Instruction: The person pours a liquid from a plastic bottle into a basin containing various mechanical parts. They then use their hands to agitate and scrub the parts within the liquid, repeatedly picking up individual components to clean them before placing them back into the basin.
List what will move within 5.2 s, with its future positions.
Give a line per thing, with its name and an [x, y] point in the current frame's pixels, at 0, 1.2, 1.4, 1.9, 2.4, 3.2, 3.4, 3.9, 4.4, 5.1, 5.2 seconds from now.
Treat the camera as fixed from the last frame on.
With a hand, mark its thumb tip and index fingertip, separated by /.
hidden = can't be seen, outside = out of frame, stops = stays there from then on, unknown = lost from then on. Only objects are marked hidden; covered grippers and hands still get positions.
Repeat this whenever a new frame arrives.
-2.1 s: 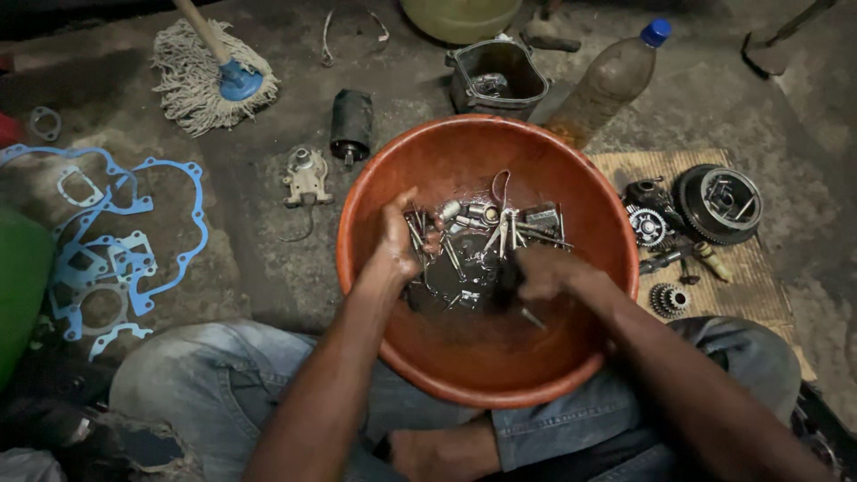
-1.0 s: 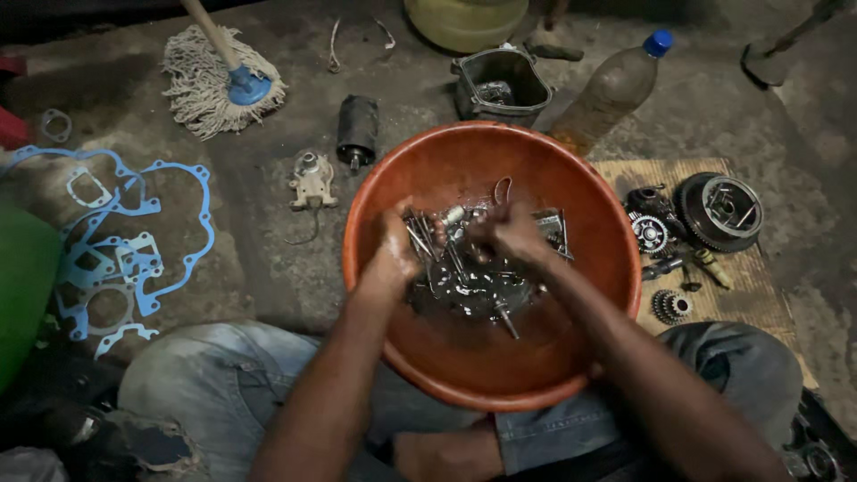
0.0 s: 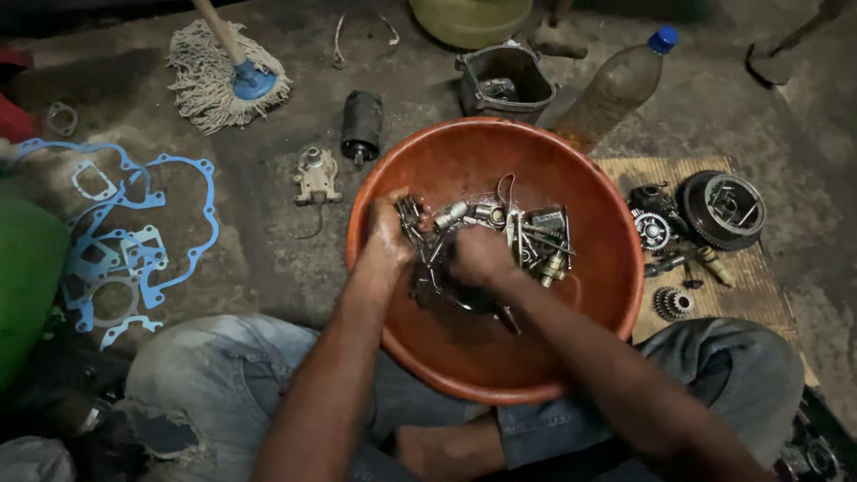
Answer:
bunch of bolts and small metal parts: [412, 224] [414, 225] [411, 225] [410, 228] [414, 229] [427, 235] [429, 234] [437, 236] [441, 239] [435, 235] [431, 235]
left hand: [403, 189]/[415, 201] [407, 191]/[416, 203] [407, 191]/[417, 204] [404, 193]/[415, 206] [406, 197]/[421, 204] [425, 195]/[435, 210] [427, 198]/[439, 214] [439, 203]/[457, 212] [442, 205]/[453, 216] [435, 198]/[445, 218] [431, 198]/[442, 216]
right hand: [455, 261]/[459, 253] [463, 255]/[454, 247] [481, 246]/[461, 233] [473, 305]/[450, 293] [469, 279]/[464, 271] [488, 264]/[474, 243] [497, 242]/[477, 225] [469, 232]/[464, 217] [487, 215]/[477, 205] [491, 243]/[500, 243] [507, 267]/[512, 267]

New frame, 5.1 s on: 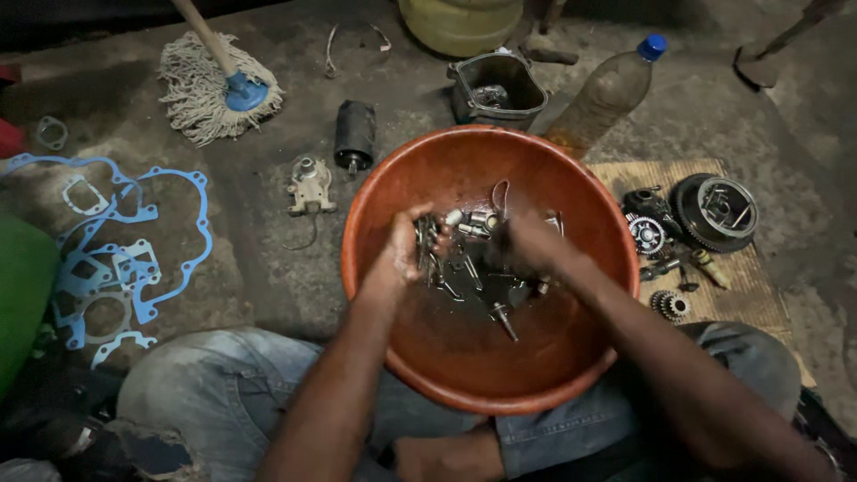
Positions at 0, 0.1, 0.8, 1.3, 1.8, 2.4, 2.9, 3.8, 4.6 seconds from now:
bunch of bolts and small metal parts: [428, 241] [425, 241] [438, 248] [426, 243] [426, 241] [433, 243] [450, 256] [424, 230] [421, 233]
rectangular metal plate: [539, 228] [539, 228] [538, 219] [538, 214] [512, 198] stops
left hand: [429, 204]/[439, 223] [425, 204]/[435, 222] [436, 212]/[447, 225] [427, 208]/[437, 224] [425, 207]/[436, 223] [431, 209]/[444, 220] [461, 219]/[471, 233] [428, 192]/[439, 211] [423, 203]/[435, 214]
right hand: [485, 248]/[494, 248] [502, 272]/[507, 271] [478, 224]/[480, 221] [552, 252]/[551, 253] [525, 289]/[528, 278] [521, 223]/[527, 211] [501, 246]/[496, 208] [531, 240]/[534, 218] [506, 212]/[513, 197]

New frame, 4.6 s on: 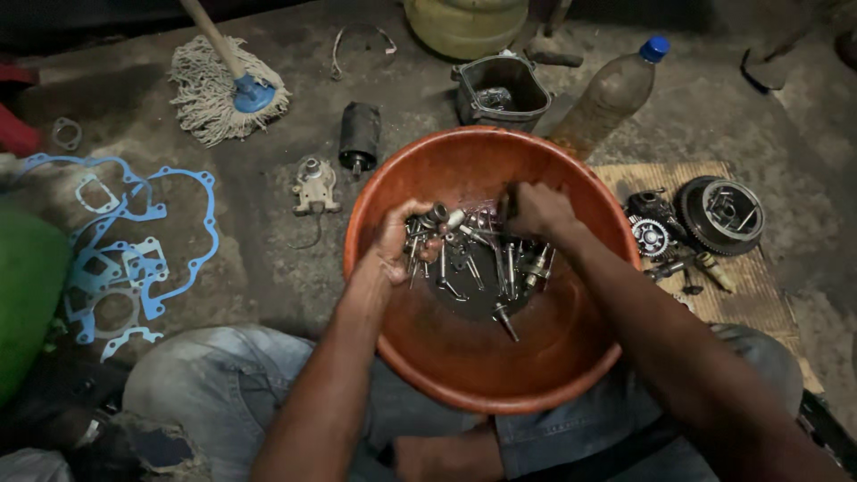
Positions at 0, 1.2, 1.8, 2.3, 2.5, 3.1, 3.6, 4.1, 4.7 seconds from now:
bunch of bolts and small metal parts: [423, 234] [433, 251] [437, 243] [434, 246] [436, 262] [432, 256] [434, 255] [446, 268] [446, 273]
rectangular metal plate: [510, 204] [479, 240] [484, 251] [483, 254] [481, 253] [496, 246] [485, 274] [476, 245] [478, 251]
left hand: [425, 204]/[437, 216] [454, 230]/[457, 228] [466, 239]/[460, 238] [465, 238]/[459, 238] [466, 241]/[460, 250] [455, 224]/[457, 231] [455, 220]/[459, 228] [460, 240]/[473, 250] [461, 246]/[478, 256]
right hand: [509, 213]/[516, 199] [474, 241]/[484, 235] [478, 252]/[480, 258] [484, 252]/[484, 259] [479, 262]/[478, 256] [494, 253]/[489, 252] [491, 288]/[482, 274] [490, 254]/[487, 226] [495, 249]/[483, 245]

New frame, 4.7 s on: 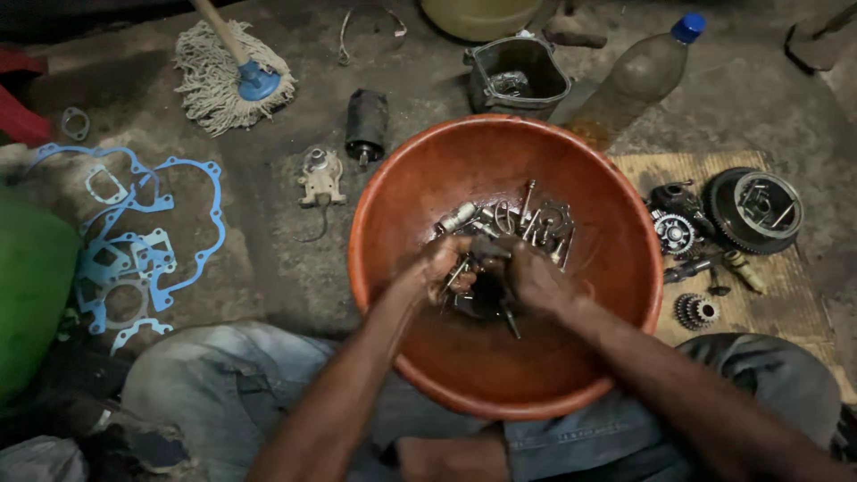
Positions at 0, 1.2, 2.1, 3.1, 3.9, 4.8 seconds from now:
bunch of bolts and small metal parts: [457, 272] [455, 273] [443, 250] [450, 256] [441, 256] [439, 259]
rectangular metal plate: [489, 250] [483, 249] [495, 261] [487, 247] [484, 231] [483, 233]
left hand: [473, 244]/[490, 255] [472, 243]/[486, 258] [454, 214]/[462, 221] [472, 226]/[470, 231] [464, 226]/[471, 221] [457, 227]/[466, 218]
right hand: [508, 248]/[495, 243] [491, 264]/[491, 239] [498, 294]/[493, 266] [492, 241]/[483, 238] [494, 250]/[488, 213] [493, 253]/[500, 226]

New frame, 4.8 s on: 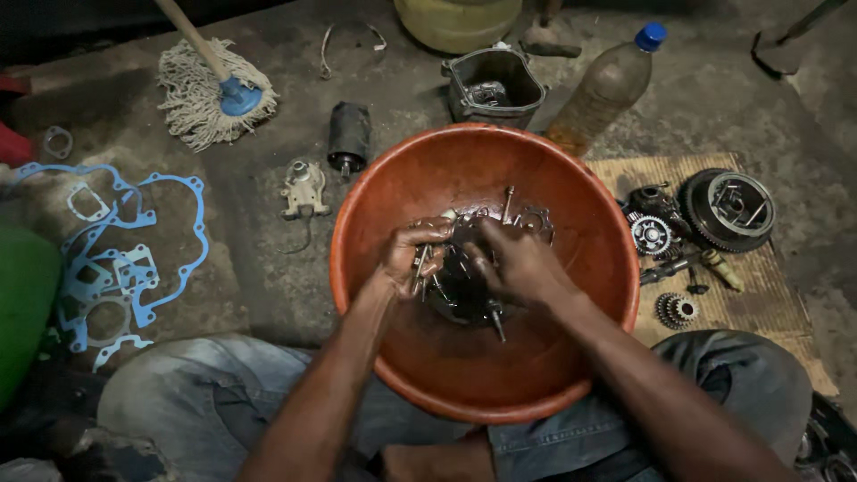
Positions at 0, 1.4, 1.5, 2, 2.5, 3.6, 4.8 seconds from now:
bunch of bolts and small metal parts: [424, 262] [402, 224] [401, 221] [401, 225] [407, 228] [415, 240] [399, 223]
rectangular metal plate: [467, 236] [477, 325] stops
brass and steel cylindrical fitting: hidden hidden hidden [534, 265] [534, 265] [534, 265] [530, 338]
silver and white cylindrical part: [449, 216] [449, 216] [449, 216] [449, 216] [449, 216] [449, 216] [530, 257]
stepped steel shaft: [497, 321] [518, 328] [512, 317] [512, 317] [512, 317] [512, 317] [490, 343]
left hand: [442, 231]/[450, 221] [388, 185]/[413, 208] [389, 186]/[414, 208] [392, 190]/[410, 207] [400, 193]/[414, 215] [409, 202]/[423, 218] [387, 187]/[398, 203]
right hand: [477, 256]/[483, 229] [510, 304]/[510, 288] [524, 279]/[523, 272] [475, 295]/[461, 280] [478, 270]/[470, 259] [481, 225]/[476, 218] [497, 289]/[507, 265]

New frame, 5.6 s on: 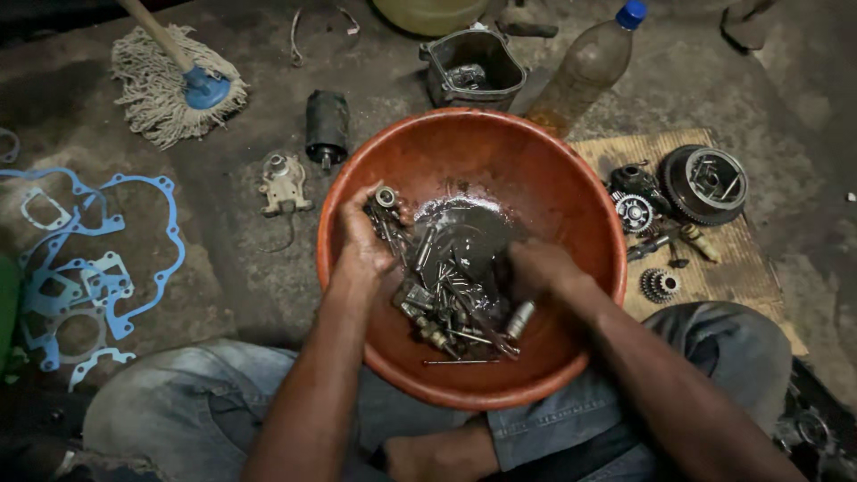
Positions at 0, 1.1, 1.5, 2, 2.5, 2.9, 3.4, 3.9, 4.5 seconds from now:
orange plastic basin: [471, 258] [471, 258] [471, 258] [471, 258] [471, 258] [471, 258] [475, 259] [480, 271] [482, 299]
bunch of bolts and small metal parts: [387, 218] [387, 220] [387, 222] [389, 222] [388, 220] [397, 223] [404, 223] [403, 208] [378, 226]
rectangular metal plate: [414, 299] [414, 299] [415, 321] [436, 317] stops
silver and white cylindrical part: [520, 319] [524, 249] [526, 221] [526, 221] [526, 221] [526, 221] [526, 221] [526, 221] hidden
left hand: [378, 183]/[386, 197] [379, 183]/[386, 200] [375, 187]/[383, 202] [380, 187]/[384, 203] [379, 185]/[384, 200] [387, 189]/[392, 204] [398, 188]/[403, 203] [399, 167]/[407, 187] [369, 188]/[375, 200]
right hand: [517, 288]/[517, 272] [508, 262]/[499, 233] [447, 332]/[431, 297] [498, 257]/[506, 231] [465, 241]/[455, 201] [474, 219]/[473, 203] [493, 183]/[501, 170] [480, 192]/[495, 174] [467, 227]/[455, 188]

